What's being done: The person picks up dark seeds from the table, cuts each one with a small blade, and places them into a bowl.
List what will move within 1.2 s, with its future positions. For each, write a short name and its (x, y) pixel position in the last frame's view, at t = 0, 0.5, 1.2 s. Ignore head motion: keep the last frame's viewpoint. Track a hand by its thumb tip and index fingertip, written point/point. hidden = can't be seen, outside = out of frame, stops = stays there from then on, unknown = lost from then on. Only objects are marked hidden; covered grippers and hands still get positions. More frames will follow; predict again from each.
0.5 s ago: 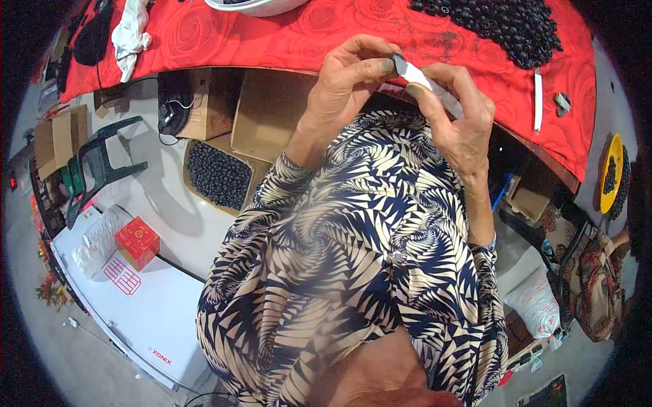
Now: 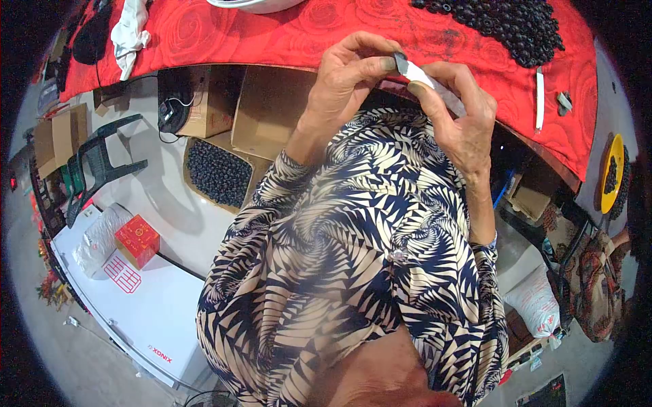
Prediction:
small blade with white handle: (421, 78) (420, 79) (464, 53)
dark seed: (395, 62) (395, 63) (384, 46)
left hand: (385, 62)/(388, 48) (386, 61)/(391, 47) (371, 48)/(386, 36)
right hand: (416, 87)/(429, 74) (416, 88)/(428, 76) (464, 59)/(468, 57)

